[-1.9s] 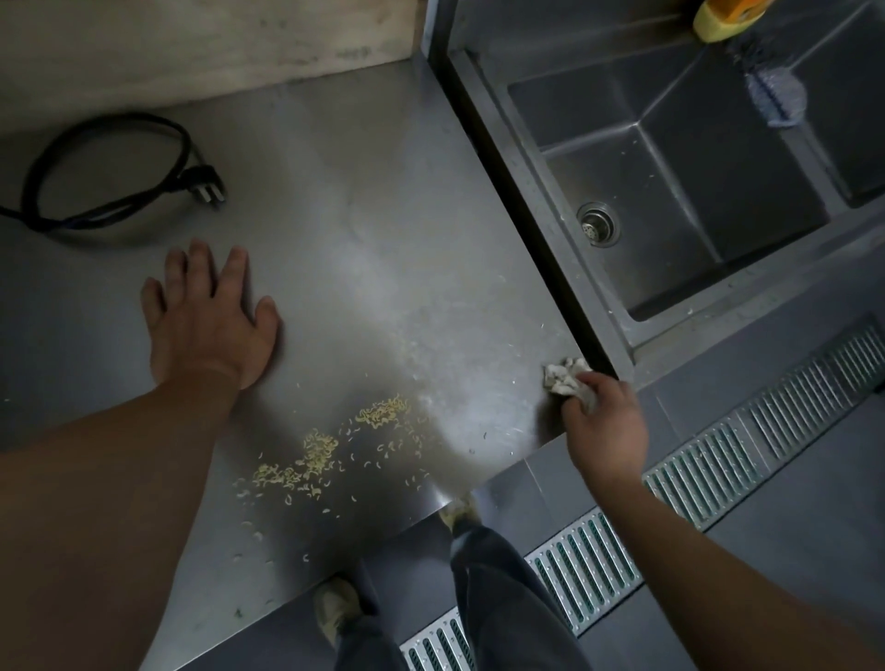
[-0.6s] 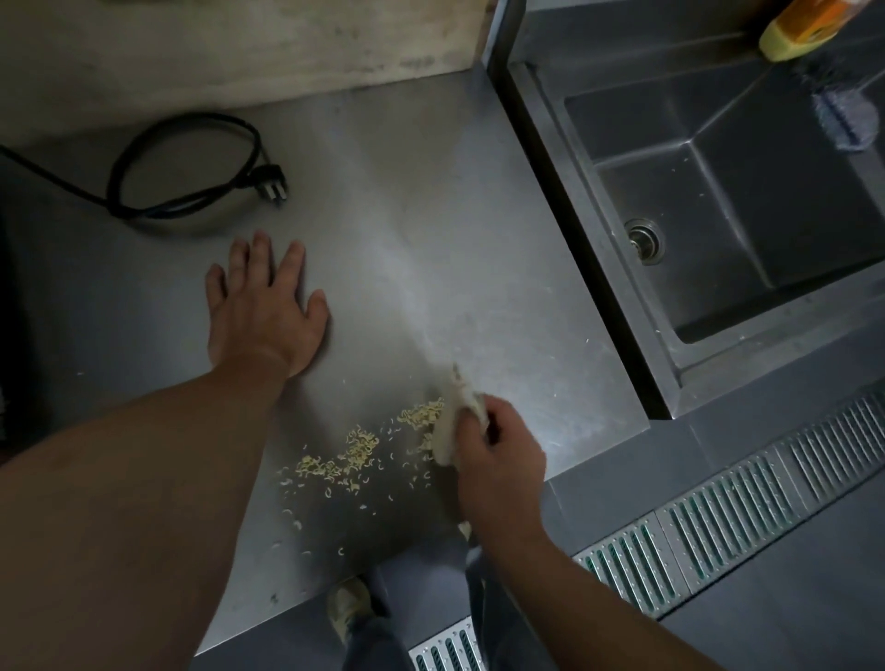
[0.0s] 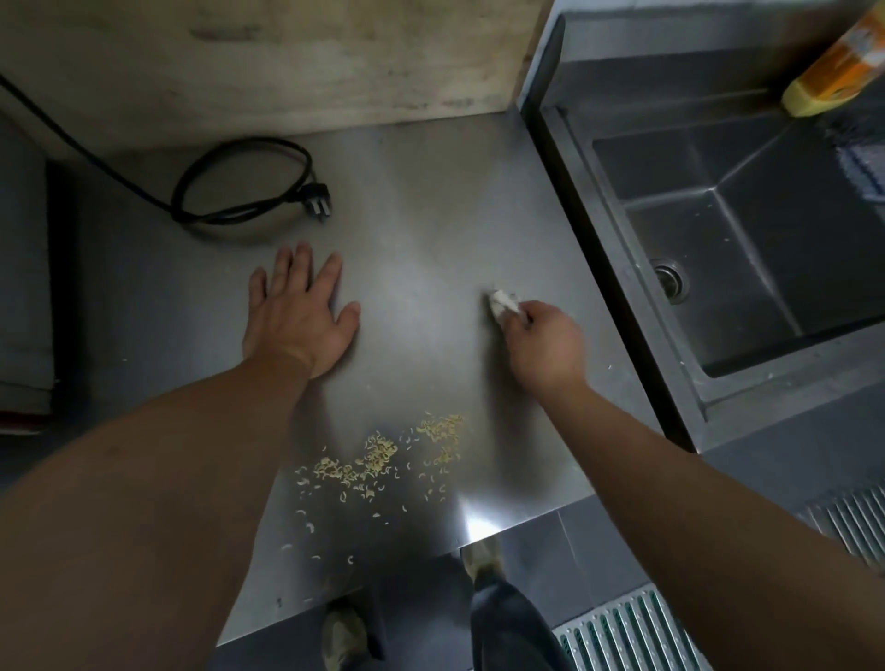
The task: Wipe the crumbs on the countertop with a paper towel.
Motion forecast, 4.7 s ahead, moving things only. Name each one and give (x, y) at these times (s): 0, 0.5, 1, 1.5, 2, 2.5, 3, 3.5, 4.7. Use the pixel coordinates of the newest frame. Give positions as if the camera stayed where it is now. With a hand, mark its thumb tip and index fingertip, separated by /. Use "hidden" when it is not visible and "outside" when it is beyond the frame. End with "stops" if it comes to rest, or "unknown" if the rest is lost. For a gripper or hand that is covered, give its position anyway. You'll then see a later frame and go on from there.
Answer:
white paper towel: (505, 306) (439, 372) (383, 307) (329, 436) (134, 266) (177, 522) (237, 226) (210, 281) (243, 229)
left hand: (351, 301)/(331, 252) (291, 373)/(293, 322) (167, 487)/(170, 449) (84, 554)/(98, 520) (50, 572)/(24, 508) (40, 577)/(14, 512) (52, 572)/(25, 510) (38, 575)/(11, 508) (46, 573)/(20, 508)
right hand: (508, 308)/(513, 327) (443, 355)/(430, 367) (380, 299)/(393, 319) (343, 428)/(329, 429) (167, 271)/(162, 258) (222, 513)/(171, 521) (255, 220)/(249, 208) (250, 296)/(230, 279) (260, 212)/(277, 217)

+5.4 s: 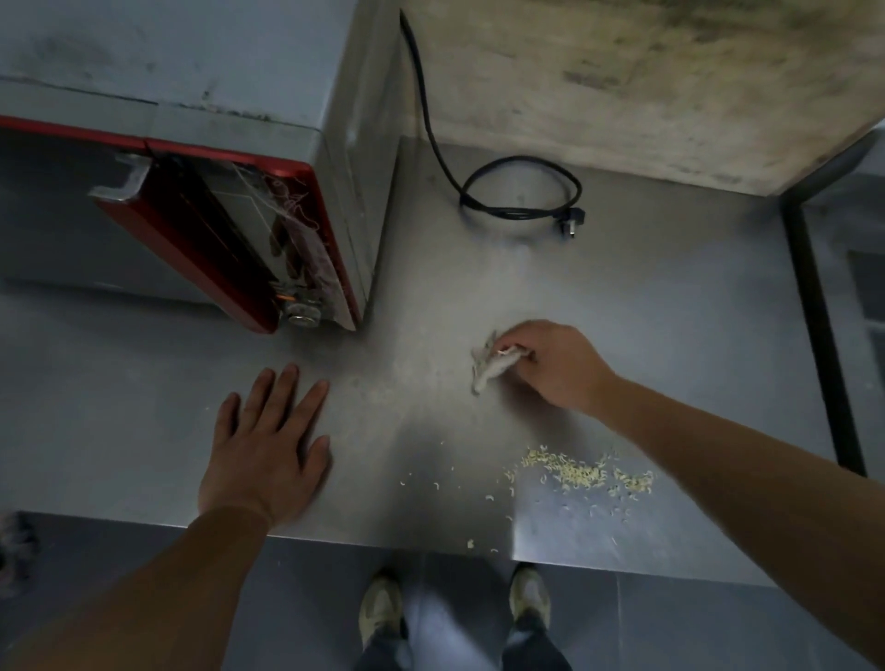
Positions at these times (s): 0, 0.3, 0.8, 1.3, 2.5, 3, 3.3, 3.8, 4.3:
white paper towel: (494, 362) (604, 284) (478, 420) (427, 381) (451, 545) (544, 476) (620, 392) (715, 342) (719, 451)
left hand: (320, 435)/(314, 380) (318, 433)/(313, 381) (319, 434)/(315, 380) (321, 433)/(315, 377) (318, 433)/(313, 378) (319, 433)/(314, 378) (335, 438)/(319, 414) (506, 411)/(499, 399) (448, 431)/(450, 416)
right hand: (523, 359)/(500, 350) (616, 298)/(607, 287) (498, 432)/(483, 416) (452, 402)/(428, 384) (492, 558)/(468, 564) (575, 452)/(534, 463) (651, 386)/(625, 377) (752, 333)/(722, 314) (779, 435)/(768, 444)

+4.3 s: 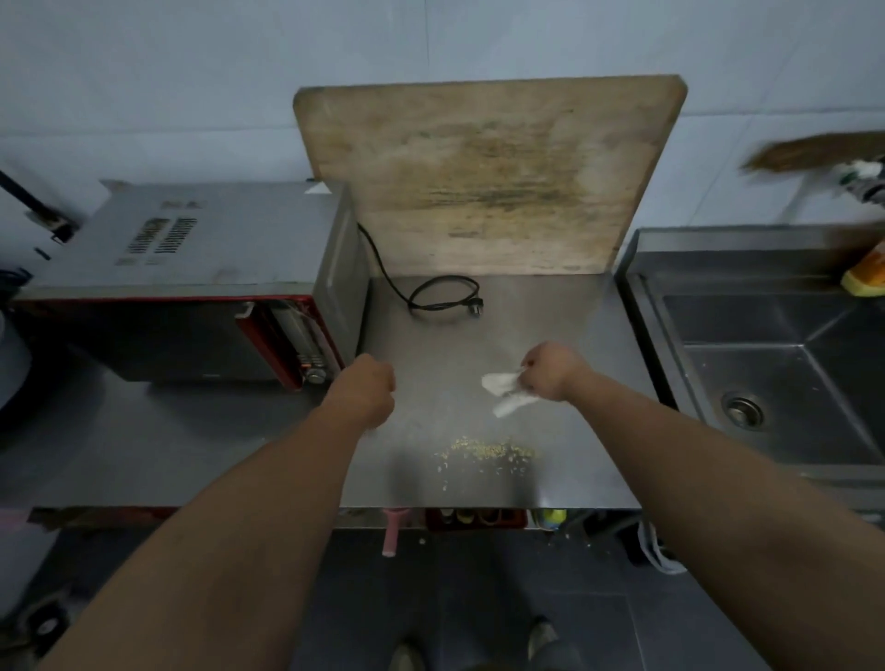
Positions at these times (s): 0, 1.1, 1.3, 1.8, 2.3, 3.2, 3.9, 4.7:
white paper towel: (509, 392) (455, 381) (482, 403) (650, 266) outside (500, 345) (297, 392) (156, 411)
left hand: (373, 393)/(378, 393) (362, 377)/(362, 389) (378, 390)/(373, 410) (477, 379)/(476, 380) (547, 336)/(538, 344) (335, 371)/(332, 381) (145, 439)/(152, 443) (20, 464)/(28, 471)
right hand: (528, 377)/(533, 385) (453, 358)/(447, 362) (478, 382)/(478, 390) (678, 240)/(665, 245) (879, 357)/(881, 366) (508, 309)/(505, 320) (289, 377)/(283, 372) (133, 400)/(135, 396)

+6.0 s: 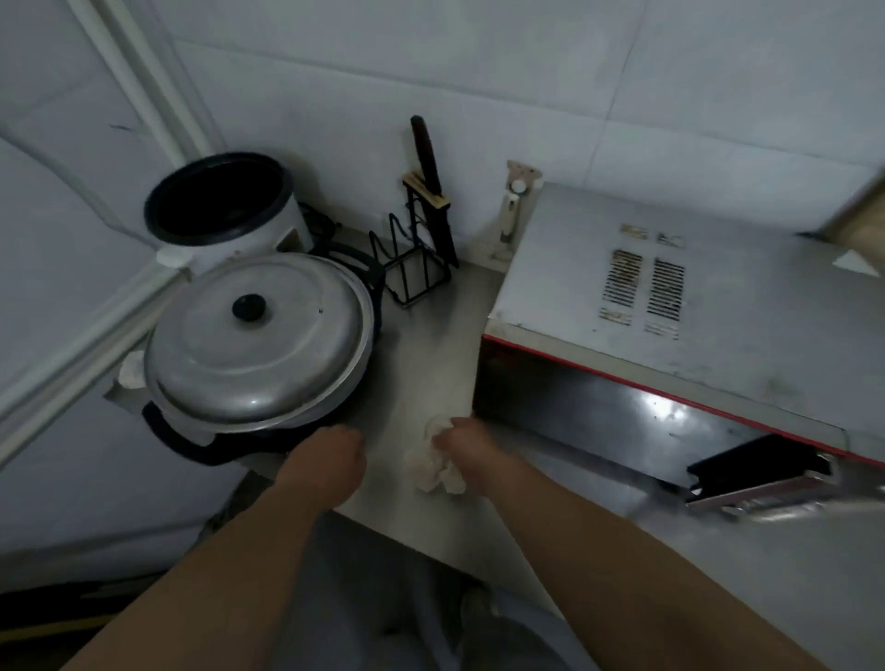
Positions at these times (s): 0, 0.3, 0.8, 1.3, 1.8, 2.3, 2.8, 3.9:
white paper towel: (436, 459) (480, 451) (448, 477) (503, 509) (594, 469) (524, 493) (457, 415) (689, 552)
left hand: (357, 449)/(350, 456) (414, 405)/(413, 401) (385, 407)/(389, 404) (432, 425)/(440, 418) (438, 474)/(443, 462) (379, 486)/(391, 451) (388, 459)/(397, 432) (605, 589)/(621, 540)
right hand: (433, 442)/(431, 434) (484, 435)/(481, 432) (460, 471)/(460, 460) (517, 518)/(504, 497) (587, 498)/(595, 465) (479, 493)/(503, 475) (409, 427)/(426, 402) (659, 553)/(691, 533)

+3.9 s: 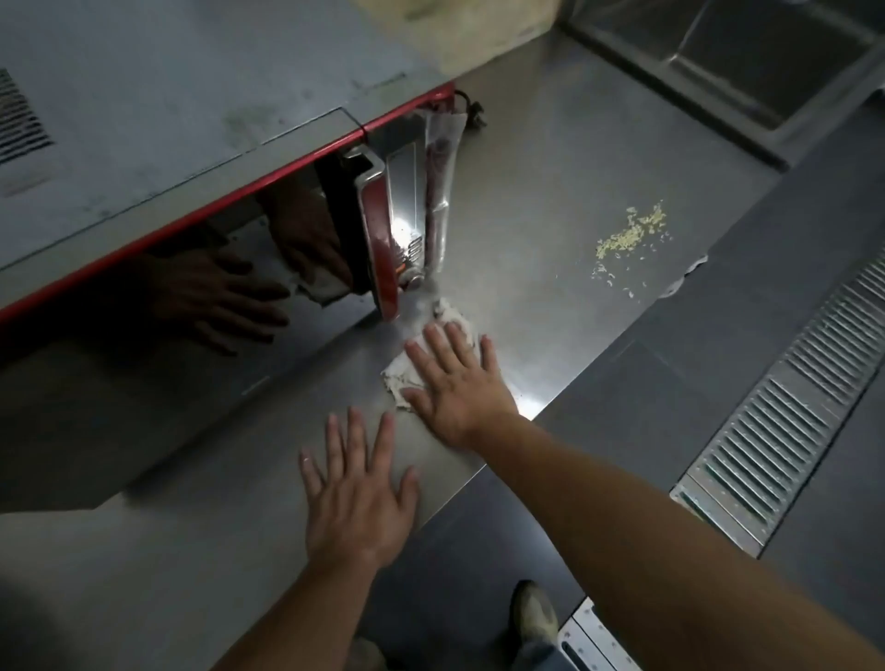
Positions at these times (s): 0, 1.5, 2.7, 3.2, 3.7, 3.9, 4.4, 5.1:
white paper towel: (426, 354) (460, 345) (572, 277) (564, 271) (592, 229) (586, 231) (574, 210) (668, 131)
pile of yellow crumbs: (631, 237) (631, 237) (631, 237) (631, 237) (651, 218) stops
left hand: (410, 467)/(380, 413) (397, 474)/(380, 418) (506, 380)/(468, 340) (553, 305)/(511, 270) (589, 287)/(552, 254) (591, 283)/(551, 252) (584, 286)/(549, 253) (580, 292)/(544, 259)
right hand: (409, 384)/(414, 338) (403, 386)/(431, 338) (572, 314)/(551, 283) (575, 308)/(547, 282) (601, 255)/(580, 235) (587, 259)/(568, 244) (578, 234)/(557, 211) (692, 125)/(676, 116)

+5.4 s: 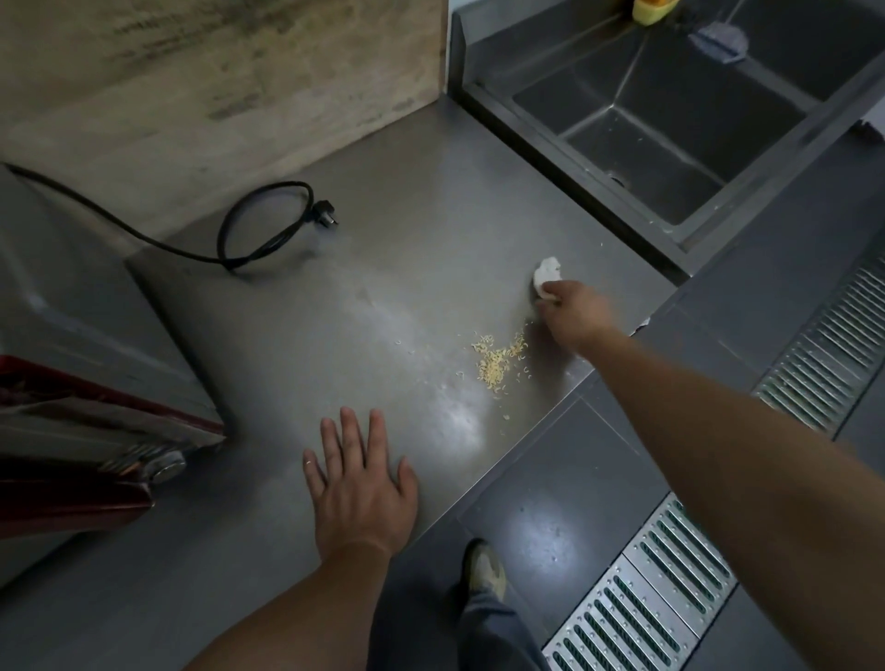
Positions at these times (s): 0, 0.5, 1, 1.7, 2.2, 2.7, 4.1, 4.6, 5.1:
white paper towel: (546, 279) (519, 326) (479, 263) (406, 362) (474, 292) (482, 283) (513, 319) (673, 209) outside
left hand: (401, 458)/(368, 411) (401, 460)/(367, 411) (402, 460)/(369, 413) (401, 464)/(370, 416) (401, 467)/(370, 418) (399, 466)/(369, 420) (404, 379)/(396, 372) (505, 271)/(489, 250) (699, 89)/(675, 75)
right hand: (541, 303)/(543, 293) (534, 312)/(522, 303) (480, 258)/(475, 255) (438, 376)/(426, 378) (500, 270)/(469, 269) (506, 272)/(483, 266) (552, 298)/(525, 297) (704, 184)/(676, 193) outside

